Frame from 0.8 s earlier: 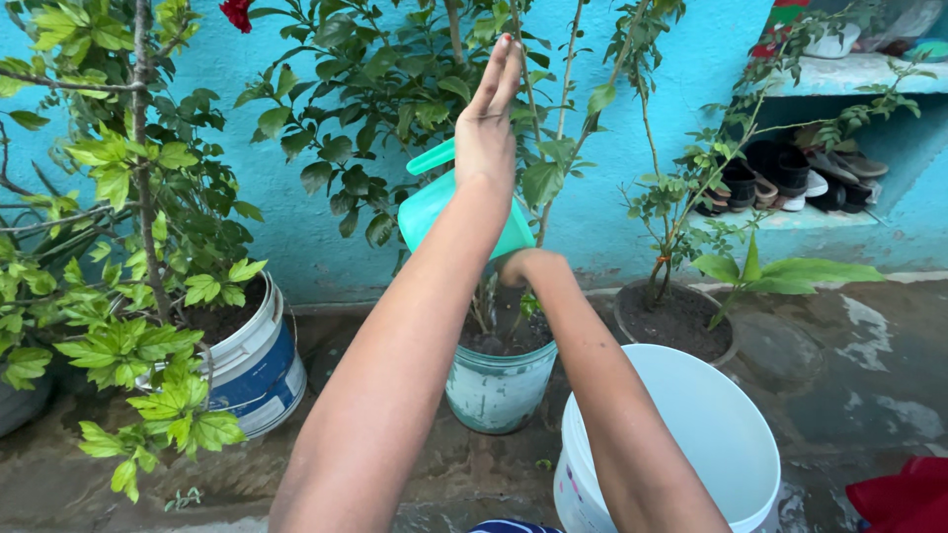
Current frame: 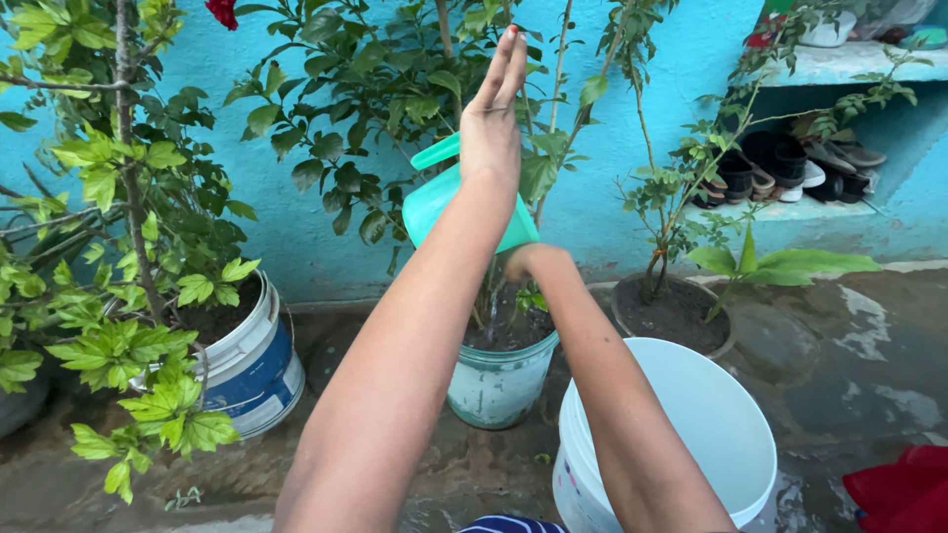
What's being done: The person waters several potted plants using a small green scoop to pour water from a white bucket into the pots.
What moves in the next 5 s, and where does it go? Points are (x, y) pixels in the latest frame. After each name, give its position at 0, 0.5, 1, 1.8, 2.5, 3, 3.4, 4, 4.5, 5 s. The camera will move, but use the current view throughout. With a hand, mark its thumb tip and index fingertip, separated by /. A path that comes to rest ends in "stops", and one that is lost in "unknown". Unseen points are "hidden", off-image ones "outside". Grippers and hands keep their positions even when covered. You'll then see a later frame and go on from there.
green plastic scoop mug: (467, 209) (471, 207) (471, 205) (471, 205) (470, 205) (470, 202) (470, 202) (466, 205) (463, 208) (451, 222)
left hand: (476, 123)/(487, 78) (472, 123)/(484, 80) (476, 114)/(492, 66) (484, 120)/(497, 72) (482, 124)/(487, 87) (483, 121)/(490, 82) (489, 124)/(494, 83) (483, 119)/(485, 79) (477, 130)/(485, 84) (476, 140)/(459, 97)

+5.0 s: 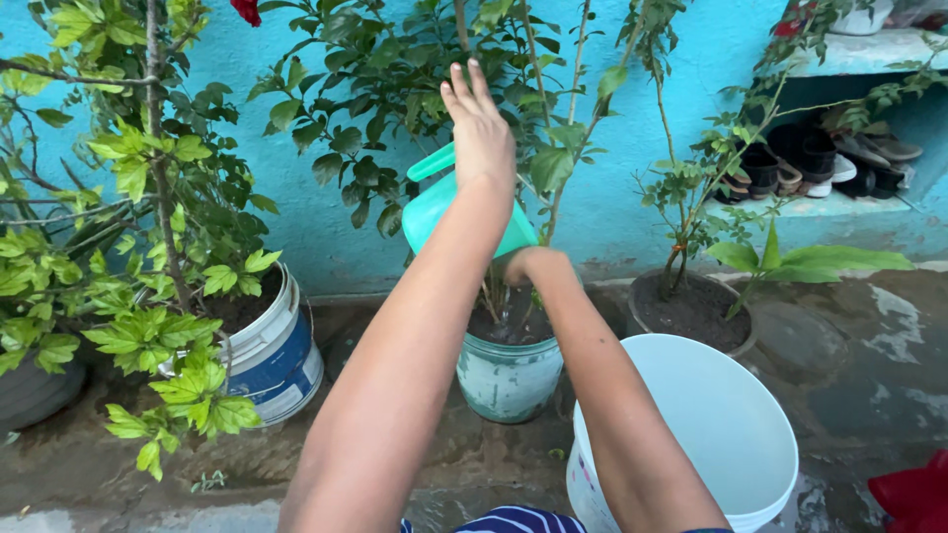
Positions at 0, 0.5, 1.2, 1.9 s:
green plastic scoop mug: (467, 215) (458, 224) (447, 226) (467, 236)
left hand: (492, 132)/(476, 88) (452, 164)/(443, 155) (458, 188)/(459, 183) (474, 188)/(475, 187)
right hand: (515, 281)/(516, 281) (512, 280)/(502, 276) (523, 258)/(514, 244) (529, 248)/(517, 244)

